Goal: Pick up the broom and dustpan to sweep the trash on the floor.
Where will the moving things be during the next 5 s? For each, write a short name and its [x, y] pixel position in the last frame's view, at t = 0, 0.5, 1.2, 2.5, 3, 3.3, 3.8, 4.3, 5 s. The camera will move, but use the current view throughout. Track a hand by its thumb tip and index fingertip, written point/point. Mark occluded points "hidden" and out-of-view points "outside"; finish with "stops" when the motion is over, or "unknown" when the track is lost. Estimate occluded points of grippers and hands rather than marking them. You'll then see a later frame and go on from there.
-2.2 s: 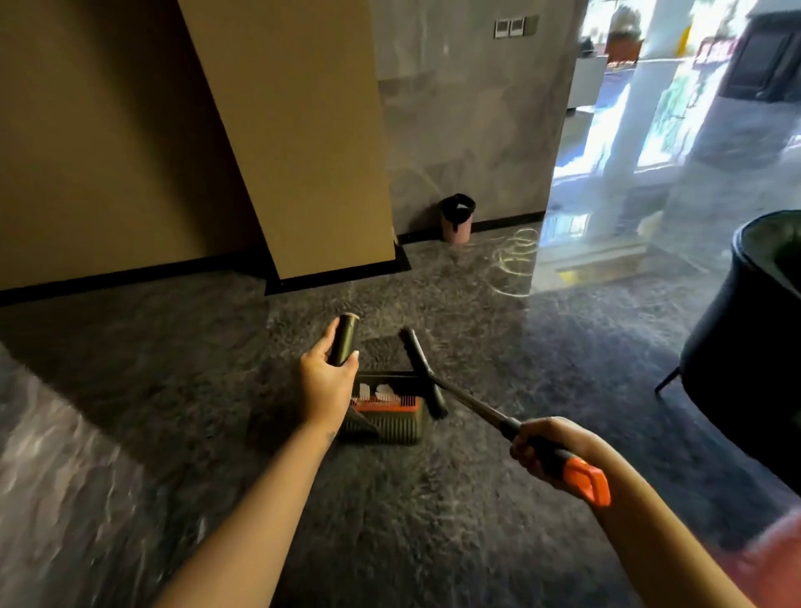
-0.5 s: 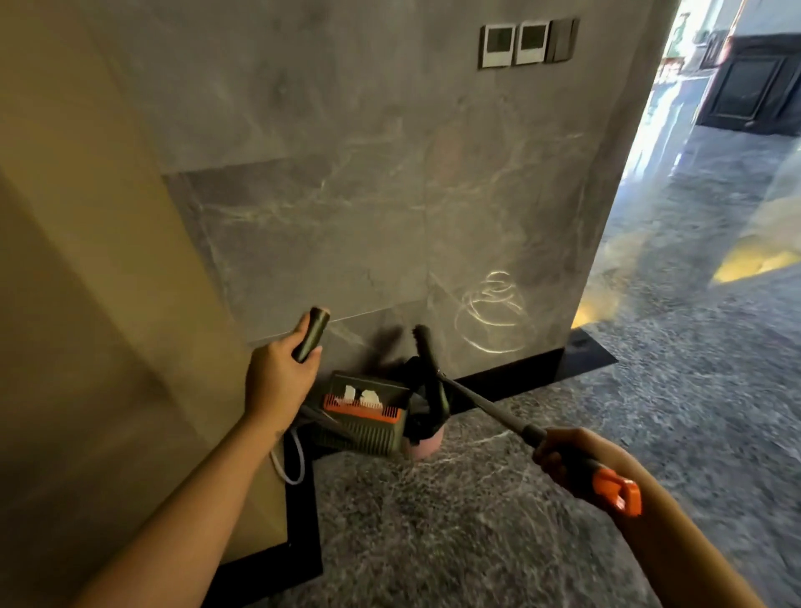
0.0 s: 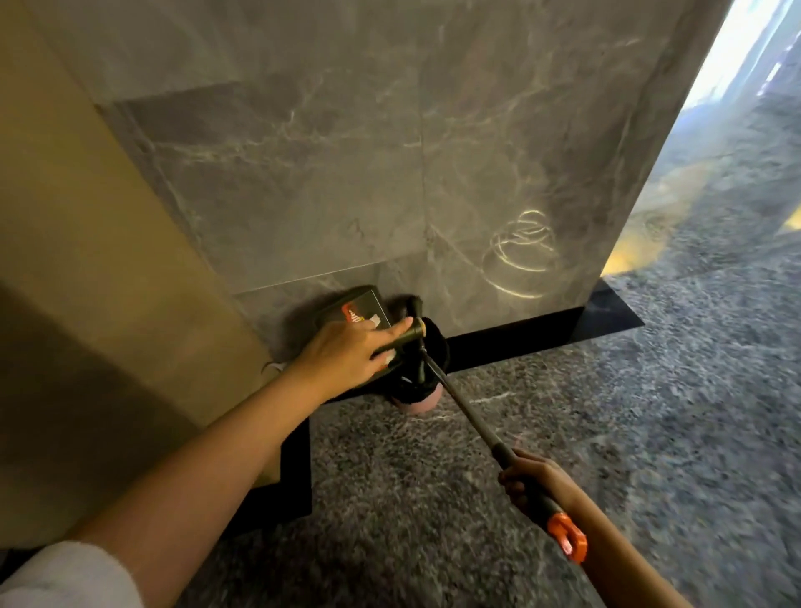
broom with orange handle tip: [473, 416] [546, 433] [548, 451] [555, 467] [560, 469] [555, 471] [550, 477] [540, 479] [555, 442]
long-handled dustpan with orange comb: [353, 318] [402, 329] [416, 351] [434, 361] [432, 362] [418, 359] [409, 363] [350, 368] [388, 390]
bunch of white paper scraps: [362, 320] [426, 349] [432, 366] [453, 392] [446, 396] [449, 396] hidden hidden hidden
left hand: [393, 351]/[412, 312] [425, 366]/[447, 330] [436, 447]/[483, 439] [393, 462]/[449, 434] [375, 447]/[428, 420] [363, 455]/[419, 425] [379, 419]/[412, 372] [407, 391]/[413, 336] [392, 340]/[379, 272]
right hand: [508, 483]/[495, 457] [594, 519]/[570, 469] [600, 546]/[575, 496] [599, 554]/[578, 508] [606, 554]/[586, 509] [604, 559]/[582, 508] [595, 576]/[572, 535] [574, 582]/[559, 546] [567, 565]/[579, 501]

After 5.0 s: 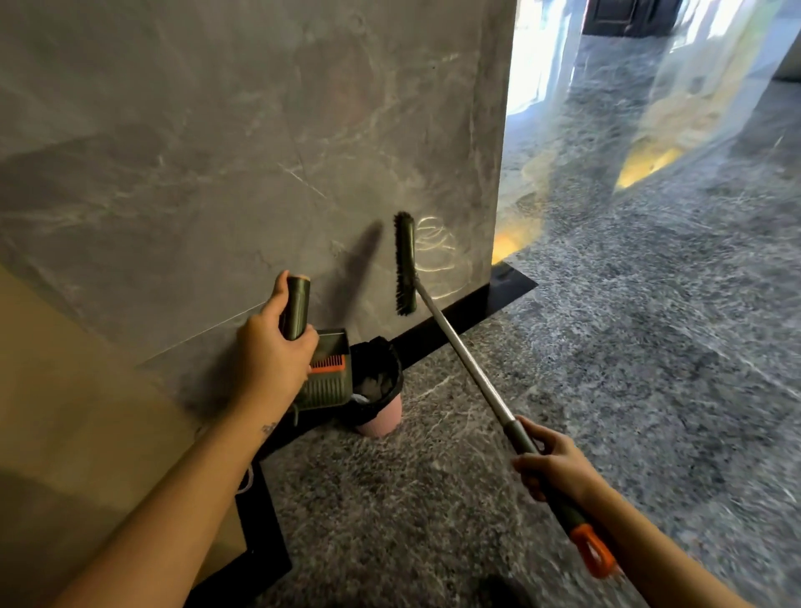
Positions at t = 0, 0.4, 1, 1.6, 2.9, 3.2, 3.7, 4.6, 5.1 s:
broom with orange handle tip: [479, 377] [611, 367] outside outside hidden hidden hidden hidden hidden
long-handled dustpan with orange comb: [322, 369] [475, 313] outside outside outside hidden hidden hidden hidden
left hand: [313, 323]/[285, 266] [491, 271]/[479, 210] outside outside outside unknown
right hand: [515, 469]/[511, 418] [641, 465]/[642, 413] outside outside unknown

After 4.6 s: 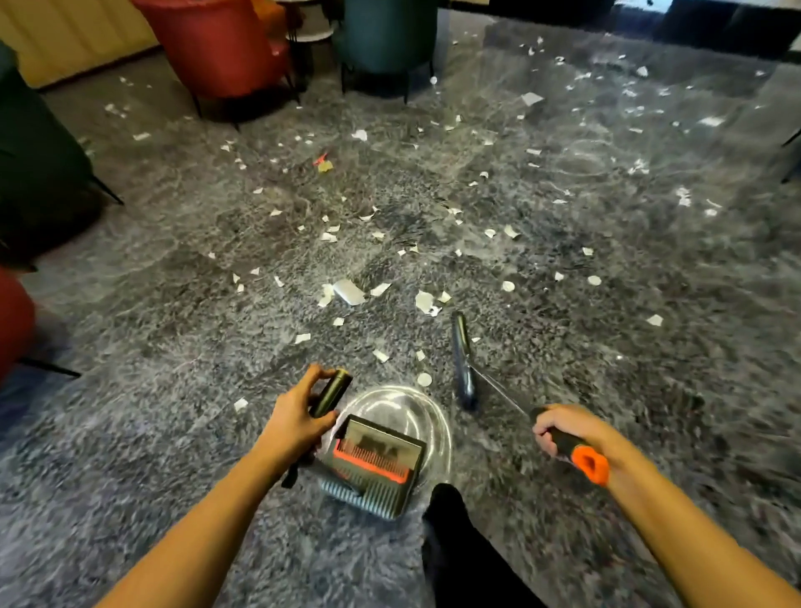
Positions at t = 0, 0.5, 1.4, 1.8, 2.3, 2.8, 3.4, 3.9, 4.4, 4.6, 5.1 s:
broom with orange handle tip: [511, 401] [512, 280] [444, 337] [451, 336] [407, 298] [363, 352] [338, 316] [263, 262] [218, 299] [200, 316] [190, 323]
long-handled dustpan with orange comb: [372, 466] [390, 326] [365, 322] [365, 335] [312, 361] [275, 373] [242, 386] [163, 378] [137, 363] [128, 369] [123, 383]
small white paper scrap: [240, 404] [240, 404] [240, 404] [240, 404] [240, 404] [240, 404] [240, 404] [240, 404] [240, 404] [134, 333] hidden
left hand: [338, 406]/[338, 372] [354, 307]/[359, 280] [349, 287]/[352, 259] [348, 295]/[352, 267] [266, 328]/[259, 303] [242, 335]/[237, 307] [170, 369]/[152, 346] [105, 381]/[81, 360] [64, 371]/[45, 350] [56, 376]/[39, 355] [52, 375]/[36, 354]
right hand: [538, 426]/[542, 419] [531, 313]/[531, 309] [468, 367]/[463, 360] [495, 355]/[474, 347] [432, 318]/[423, 304] [402, 366]/[393, 361] [372, 322]/[361, 316] [289, 268]/[287, 270] [243, 306]/[239, 310] [231, 317]/[230, 323] [229, 300]/[213, 310]

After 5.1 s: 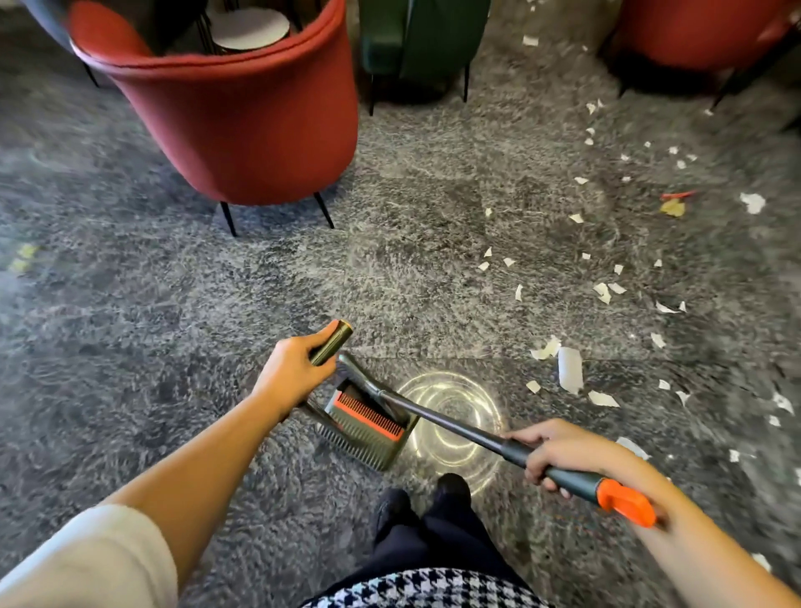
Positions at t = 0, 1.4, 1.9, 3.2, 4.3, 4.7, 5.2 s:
broom with orange handle tip: [466, 431] [661, 350] [591, 336] [552, 312] [592, 187] [564, 162] [567, 133]
long-handled dustpan with orange comb: [368, 424] [563, 291] [535, 276] [503, 258] [475, 173] [489, 155] [471, 134]
large white rectangular wrapper: [569, 370] [645, 306] [577, 285] hidden hidden hidden hidden
left hand: [332, 361]/[337, 324] [556, 238]/[580, 219] [553, 229]/[577, 215] [534, 219]/[563, 205] [466, 141]/[479, 120] [484, 117]/[496, 99] [480, 94]/[494, 79]
right hand: [531, 473]/[496, 434] [643, 384]/[654, 380] [583, 385]/[589, 372] [553, 350]/[554, 340] [591, 208]/[594, 199] [561, 179]/[564, 170] [573, 154]/[575, 138]

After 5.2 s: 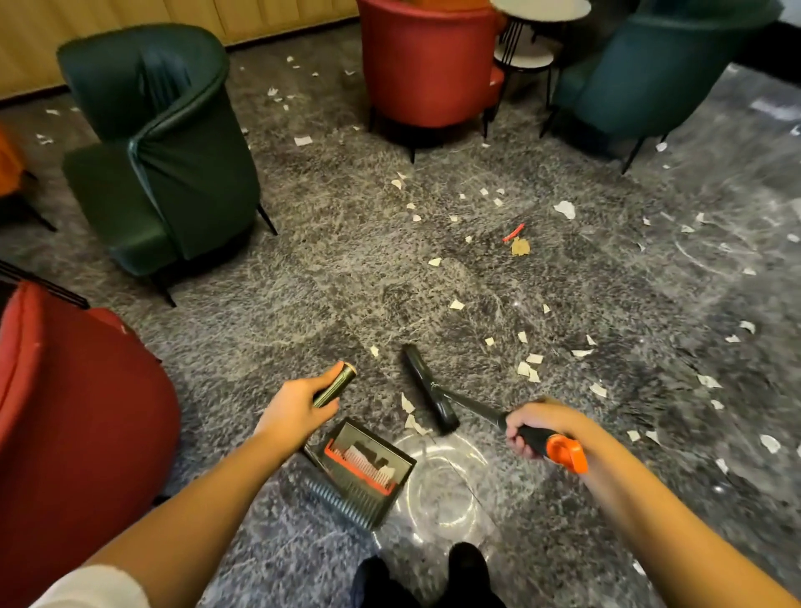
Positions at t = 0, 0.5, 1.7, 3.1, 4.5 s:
broom with orange handle tip: [486, 411] [454, 413] [434, 339] [351, 320] [360, 357]
long-handled dustpan with orange comb: [358, 474] [345, 446] [320, 398] [275, 313] [277, 338]
left hand: [334, 402]/[338, 361] [323, 388]/[330, 350] [287, 340]/[286, 307] [271, 257]/[273, 239] [297, 284]/[320, 261]
right hand: [510, 435]/[509, 431] [457, 461]/[457, 455] [461, 362]/[450, 348] [385, 346]/[376, 337] [377, 385]/[373, 382]

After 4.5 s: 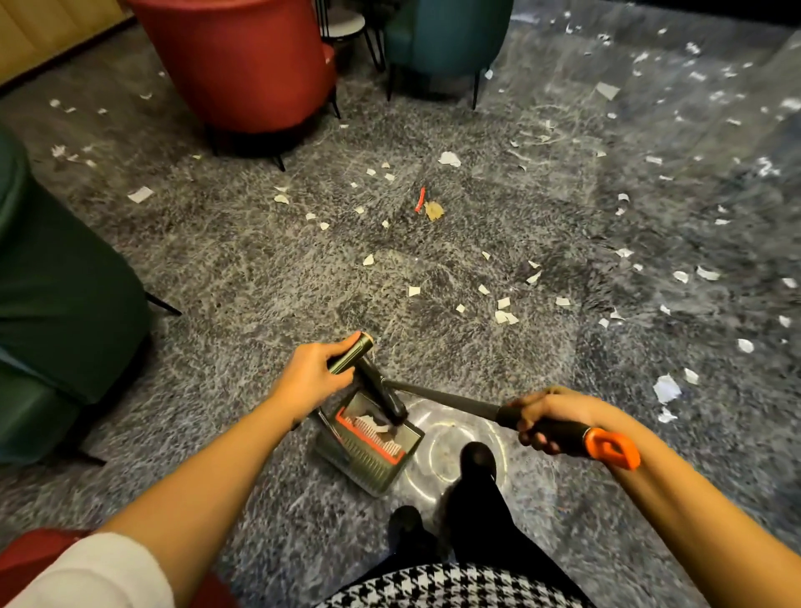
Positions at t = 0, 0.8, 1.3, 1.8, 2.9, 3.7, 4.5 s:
broom with orange handle tip: [476, 407] [605, 246] [543, 245] [539, 240] [519, 237] [639, 181] [532, 160]
long-handled dustpan with orange comb: [368, 441] [482, 259] [478, 222] [462, 219] [459, 214] [546, 164] [498, 139]
left hand: [350, 369]/[358, 330] [463, 217]/[466, 193] [477, 175]/[482, 155] [469, 179]/[477, 158] [485, 171]/[499, 151] [552, 132]/[563, 116] [509, 104]/[521, 91]
right hand: [525, 427]/[505, 424] [620, 267]/[620, 270] [551, 271]/[548, 272] [577, 262]/[561, 256] [531, 265]/[528, 264] [633, 199]/[636, 196] [531, 173]/[528, 178]

